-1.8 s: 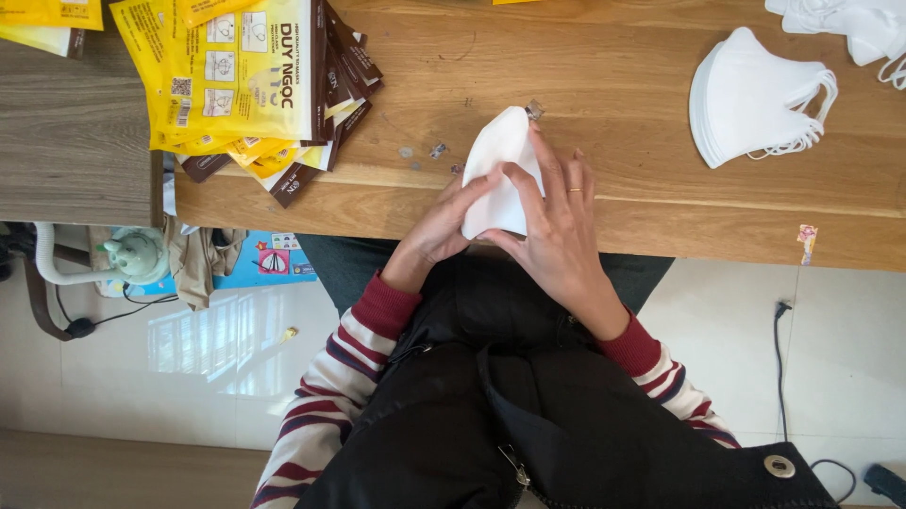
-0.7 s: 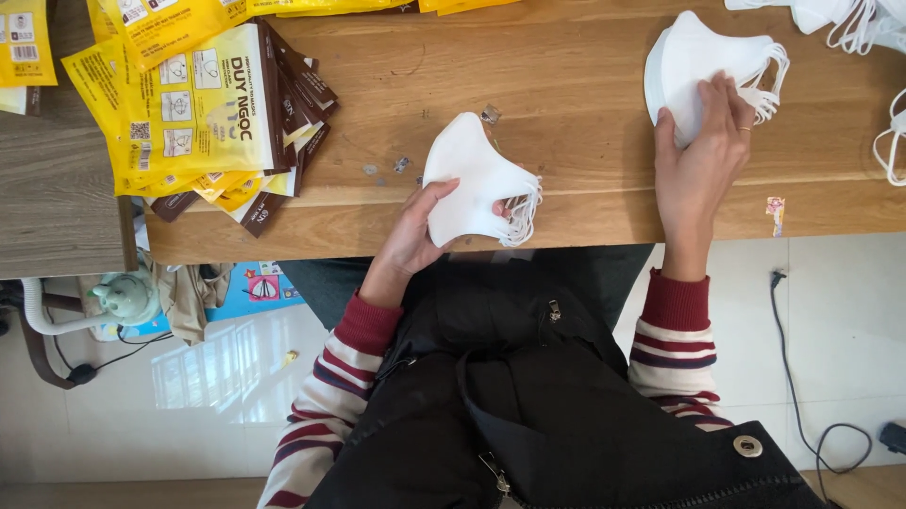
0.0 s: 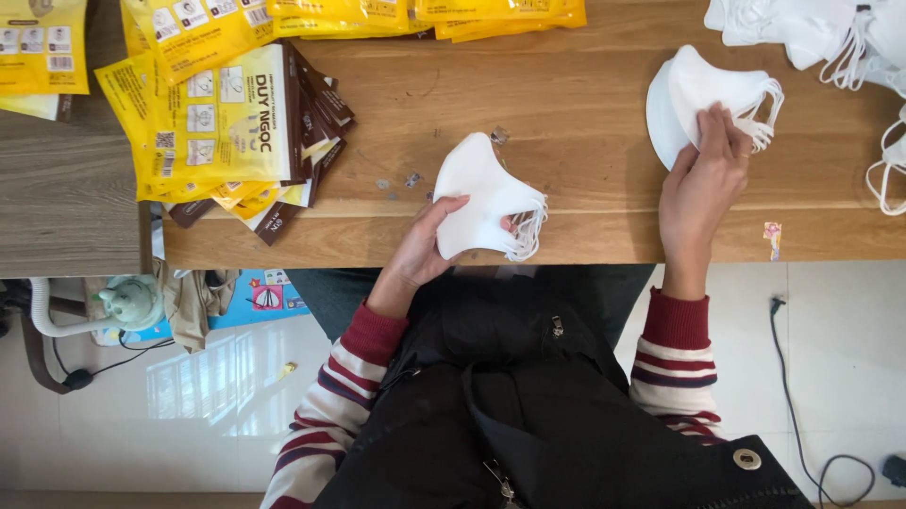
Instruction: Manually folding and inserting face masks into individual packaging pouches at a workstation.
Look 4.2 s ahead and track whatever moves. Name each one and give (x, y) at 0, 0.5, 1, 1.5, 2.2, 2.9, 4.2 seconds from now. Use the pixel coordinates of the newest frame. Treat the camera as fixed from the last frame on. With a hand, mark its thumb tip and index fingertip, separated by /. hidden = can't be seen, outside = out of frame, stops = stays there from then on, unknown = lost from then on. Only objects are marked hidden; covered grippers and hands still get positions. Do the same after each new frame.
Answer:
stack of white face masks: (481, 197) (482, 195) (480, 193) (477, 186) (466, 190) (463, 190) (501, 171)
white face mask: (713, 96) (724, 98) (728, 109) (482, 180) hidden hidden hidden
left hand: (467, 198)/(479, 190) (467, 194)/(476, 190) (464, 173)/(476, 175) (438, 168)/(478, 167) (440, 168)/(484, 170) (461, 185)/(476, 182) (295, 115)/(274, 98)
right hand: (705, 153)/(703, 111) (725, 127)/(723, 103) (719, 154)/(731, 133) (462, 225)/(461, 216) (432, 261)/(459, 203) (453, 250)/(475, 183) (516, 184)/(506, 161)

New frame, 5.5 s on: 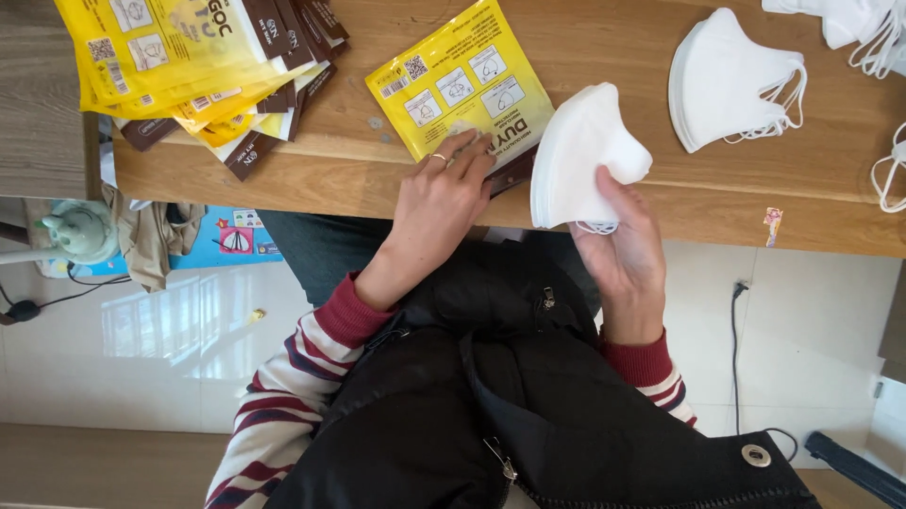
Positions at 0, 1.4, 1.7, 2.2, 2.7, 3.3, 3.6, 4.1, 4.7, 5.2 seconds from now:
stack of white face masks: (583, 156) (531, 180) (535, 174) (523, 185) (550, 179) hidden hidden hidden hidden hidden
yellow Duy Ngoc pouch: (460, 102) (459, 92) (462, 88) (461, 83) (487, 100) (548, 147) (521, 233) (524, 226) (528, 226) (529, 251)
left hand: (485, 184)/(488, 161) (485, 162)/(478, 157) (482, 152)/(475, 151) (490, 156)/(483, 161) (522, 186)/(528, 191) (559, 235)/(570, 239) (587, 254)/(585, 190) (492, 202)/(498, 207) (465, 176)/(480, 189) (544, 234)/(535, 229)
right hand: (605, 167)/(586, 150) (549, 186)/(539, 174) (549, 180)/(542, 170) (527, 176)/(524, 175) (552, 166)/(540, 164) (551, 155)/(525, 140) (551, 198)/(532, 196) (548, 260)/(540, 228) (560, 220)/(573, 223) (541, 236)/(545, 237)

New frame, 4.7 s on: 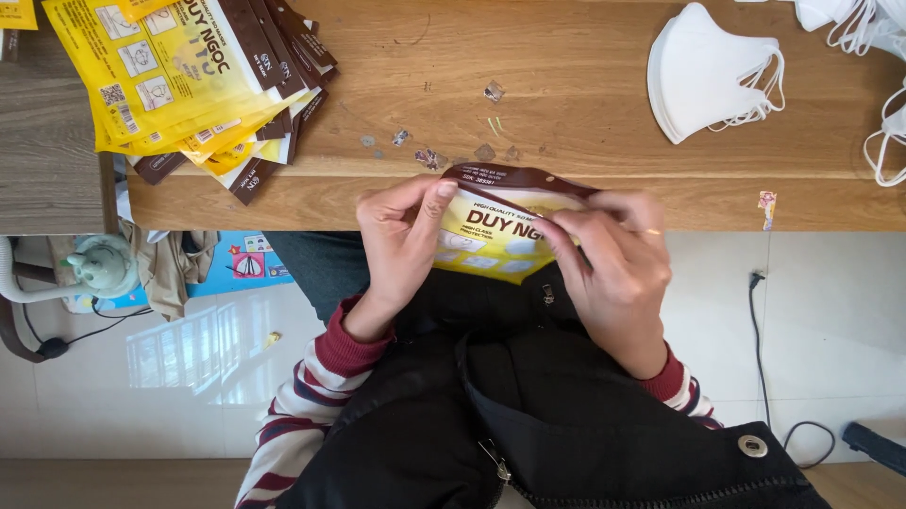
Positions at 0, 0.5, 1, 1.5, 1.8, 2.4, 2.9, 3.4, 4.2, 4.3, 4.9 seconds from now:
yellow Duy Ngoc pouch: (507, 223) (507, 246) (509, 236) (488, 220) (494, 224) (519, 14) hidden hidden hidden hidden hidden
left hand: (447, 182)/(463, 193) (524, 231)/(515, 227) (498, 212)/(487, 222) (415, 159)/(412, 174) (417, 151)/(413, 166) (456, 44)/(430, 34) outside outside (477, 167)/(490, 151) stops
right hand: (540, 217)/(553, 219) (522, 233)/(525, 233) (534, 225)/(534, 233) (546, 218)/(545, 224) (563, 220)/(569, 208) (677, 141)/(635, 122) (637, 154)/(604, 141) (670, 110)/(703, 84) (668, 117)/(696, 102) (667, 119)/(697, 102) (673, 131)/(695, 104)

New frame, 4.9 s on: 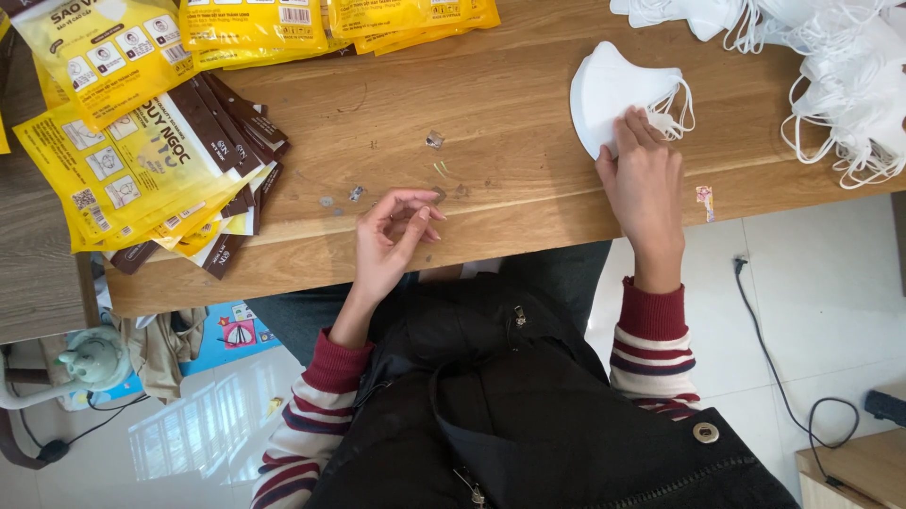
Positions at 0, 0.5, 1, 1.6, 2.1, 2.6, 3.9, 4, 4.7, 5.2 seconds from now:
pile of white face masks: (620, 99) (620, 99) (620, 99) (620, 99) (620, 99) (620, 99) (562, 124) (560, 124) (551, 134) (551, 134)
stack of white face masks: hidden hidden (622, 95) (541, 115) (408, 192) (415, 199) (410, 199) (408, 199) stops
white face mask: hidden hidden hidden hidden hidden hidden (565, 121) (563, 121) (563, 122) (447, 169)
left hand: (427, 211)/(435, 196) (425, 211)/(433, 197) (425, 211)/(433, 197) (406, 199)/(428, 185) (405, 192)/(420, 190) (406, 196)/(419, 193) (385, 174)/(422, 161) (383, 172)/(418, 161) (370, 179)/(421, 162) (356, 175)/(412, 163)
right hand: (601, 147)/(615, 122) (596, 149)/(612, 121) (632, 151)/(630, 110) (548, 152)/(546, 154) (406, 240)/(409, 249) (414, 255)/(408, 237) (530, 174)/(549, 132) (529, 173)/(548, 135) (565, 156)/(554, 129) (443, 203)/(446, 193)

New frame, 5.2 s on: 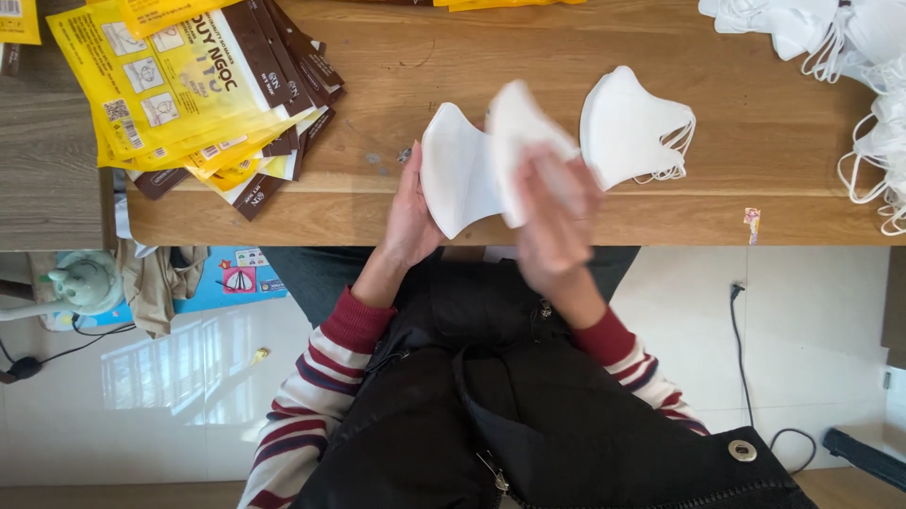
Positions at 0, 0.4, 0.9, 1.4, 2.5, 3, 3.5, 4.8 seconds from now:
stack of white face masks: (462, 170) (470, 169) (466, 167) (463, 166) (472, 187) (476, 188) (477, 176) (476, 174)
white face mask: (527, 144) (475, 166) hidden hidden hidden hidden hidden hidden
left hand: (420, 134)/(477, 132) (420, 143)/(478, 138) (416, 135)/(488, 129) (427, 135)/(477, 131) (444, 150)/(483, 152) (455, 151)/(495, 158) (438, 139)/(500, 138) (437, 136)/(504, 135)
right hand: (511, 180)/(524, 170) (459, 207)/(453, 192) (443, 219)/(435, 195) (448, 223)/(432, 202) (437, 252)/(477, 150) (457, 232)/(486, 146) (593, 175)/(631, 127) (615, 185)/(632, 136)

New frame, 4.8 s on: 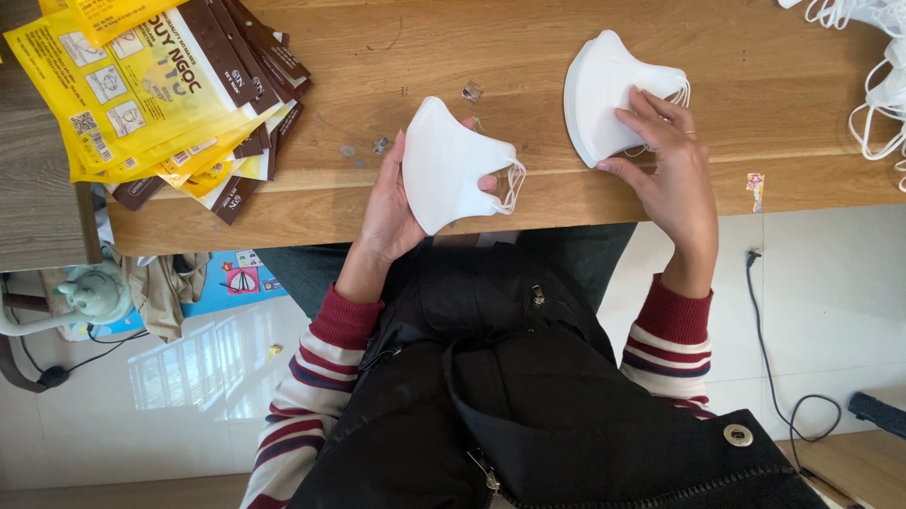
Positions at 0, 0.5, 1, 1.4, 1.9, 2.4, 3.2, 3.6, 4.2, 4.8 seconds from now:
white face mask: (623, 93) (623, 92) (474, 141) (446, 156) hidden hidden hidden hidden hidden hidden
left hand: (403, 127)/(475, 120) (402, 127)/(474, 120) (400, 133)/(450, 131) (402, 123)/(468, 120) (436, 142)/(464, 129) (427, 128)/(468, 142) (423, 132)/(470, 143) (424, 132)/(471, 142) (413, 130)/(465, 118) (415, 128)/(466, 119)
right hand: (599, 163)/(615, 109) (640, 137)/(617, 105) (502, 168)/(485, 162) (450, 191)/(438, 186) (428, 236)/(434, 200) (438, 224)/(447, 193) (433, 228)/(439, 191) (445, 234)/(452, 168) (568, 137)/(588, 98) (601, 124)/(600, 109)

